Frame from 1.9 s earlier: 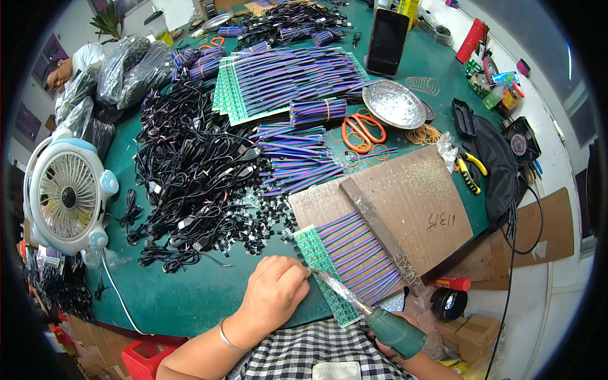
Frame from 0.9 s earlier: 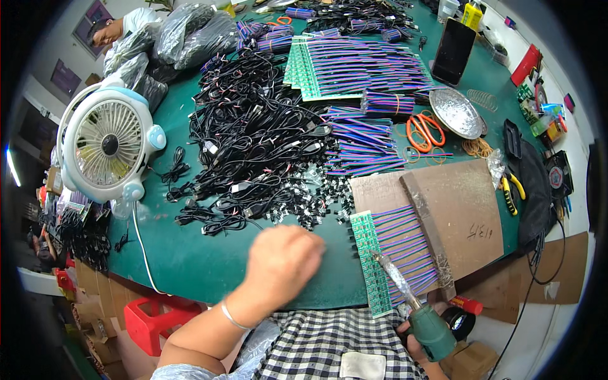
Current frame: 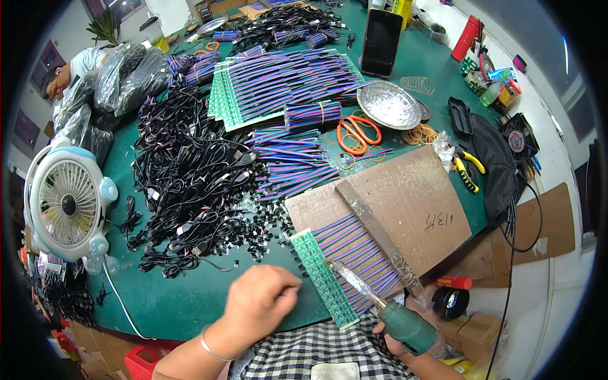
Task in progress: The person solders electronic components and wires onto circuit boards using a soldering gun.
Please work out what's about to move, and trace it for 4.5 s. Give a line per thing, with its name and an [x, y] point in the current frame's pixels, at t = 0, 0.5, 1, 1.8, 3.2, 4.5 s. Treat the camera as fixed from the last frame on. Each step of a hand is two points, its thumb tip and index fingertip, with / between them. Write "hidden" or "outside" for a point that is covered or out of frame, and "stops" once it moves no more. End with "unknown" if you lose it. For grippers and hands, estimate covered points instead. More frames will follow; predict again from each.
green soldering gun: [397, 318] [394, 330] [389, 328] [388, 332] [396, 329] [387, 332]
left hand: [288, 287]/[291, 283] [301, 291]/[306, 284] [301, 291]/[306, 284] [302, 290]/[306, 283] [223, 277]/[226, 271] [304, 298]/[308, 291]
right hand: [374, 330]/[381, 310] [371, 353]/[380, 320] [370, 349]/[376, 324] [370, 343]/[375, 331] [386, 324]/[375, 321] [371, 351]/[377, 328]

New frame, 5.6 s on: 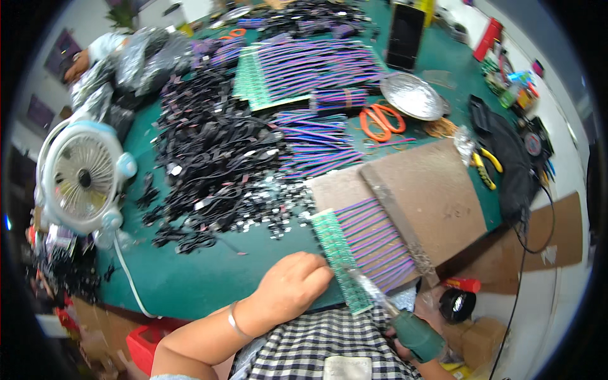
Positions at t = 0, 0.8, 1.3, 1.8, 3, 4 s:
left hand: [321, 283]/[328, 273] [273, 239]/[270, 234] [330, 283]/[334, 276] [321, 283]/[328, 276] [321, 283]/[328, 277] [282, 246]/[288, 241]
right hand: [386, 338]/[391, 323] [399, 327]/[397, 312] [391, 333]/[389, 318] [381, 348]/[390, 322] [381, 347]/[389, 330] [397, 332]/[393, 323]

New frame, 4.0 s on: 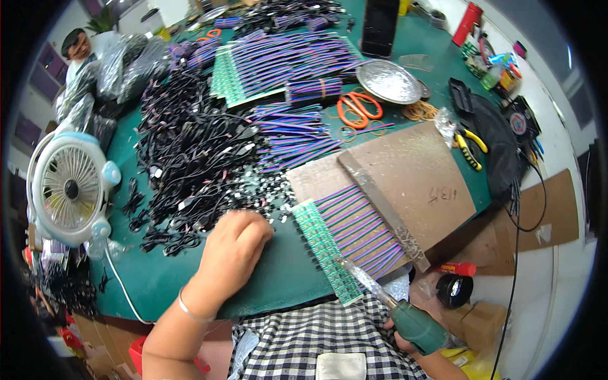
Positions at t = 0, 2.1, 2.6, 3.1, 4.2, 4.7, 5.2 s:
small black electronic component: [273, 231] [278, 260] [330, 283] [326, 282] [325, 276] stops
left hand: [266, 242]/[271, 236] [273, 259]/[268, 257] [316, 290]/[327, 280] [312, 292]/[324, 282] [312, 287]/[320, 279] stops
right hand: [393, 323]/[389, 313] [394, 326]/[395, 308] [389, 326]/[390, 311] [388, 333]/[393, 319] [385, 341]/[388, 325] [381, 345]/[390, 323] [381, 346]/[391, 322]

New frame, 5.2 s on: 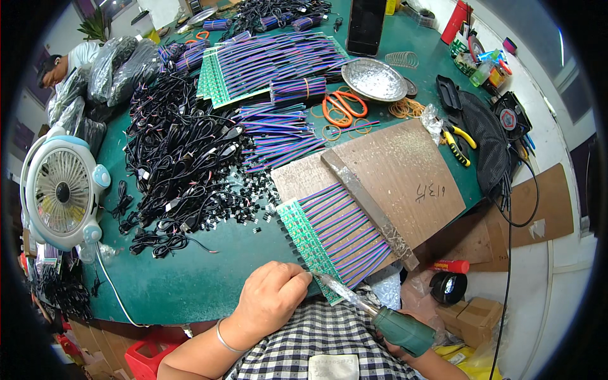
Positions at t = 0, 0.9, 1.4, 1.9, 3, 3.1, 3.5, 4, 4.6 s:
green soldering gun: [392, 324] [396, 324] [473, 247] [464, 115] [404, 321] [408, 322] [421, 310] [423, 302] [416, 310]
left hand: [301, 285]/[306, 277] [299, 287]/[308, 277] [297, 284]/[305, 278] [298, 282]/[305, 277] [303, 286]/[308, 279] [302, 285]/[308, 278] [310, 287]/[313, 277] [208, 232]/[206, 225] [229, 251]/[229, 245]
right hand: [373, 345]/[383, 321] [378, 346]/[382, 323] [444, 266]/[448, 239] [452, 156]/[453, 135] [393, 330]/[385, 320] [392, 334]/[390, 317] [388, 320]/[383, 299] [408, 323]/[404, 295] [393, 323]/[394, 307]

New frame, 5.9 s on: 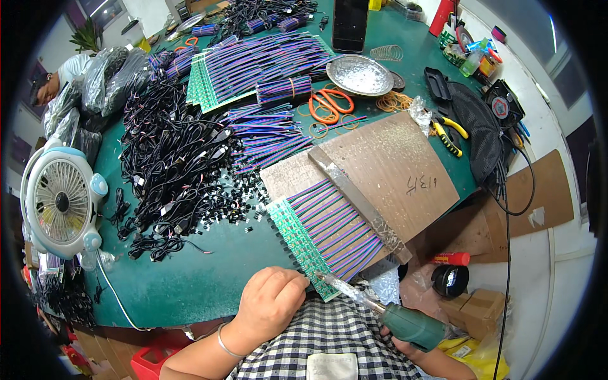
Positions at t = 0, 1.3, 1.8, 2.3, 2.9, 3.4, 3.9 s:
green soldering gun: [401, 320] [392, 324] [398, 324] [396, 323] [413, 311] stops
left hand: [298, 288]/[305, 282] [300, 286]/[305, 278] [299, 286]/[304, 280] [301, 287]/[306, 278] [292, 284]/[295, 275] [246, 234]/[245, 230] [304, 293]/[307, 287]
right hand: [390, 332]/[386, 316] [374, 343]/[380, 320] [377, 342]/[386, 319] [379, 343]/[387, 319] [394, 315]/[386, 313] [395, 327]/[389, 305] [398, 325]/[392, 317]

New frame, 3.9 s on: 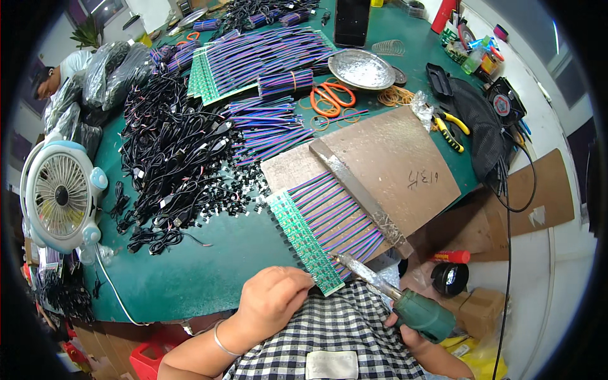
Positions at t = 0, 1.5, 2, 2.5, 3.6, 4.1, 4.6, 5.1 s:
green soldering gun: [413, 309] [399, 323] [402, 323] [414, 314] [421, 308] [405, 318] [406, 324] [398, 324]
right hand: [399, 321]/[392, 313] [385, 339]/[386, 319] [385, 334]/[388, 319] [382, 336]/[382, 318] [408, 319]/[401, 307] [384, 337]/[388, 318] [387, 346]/[390, 321] [383, 343]/[390, 318]

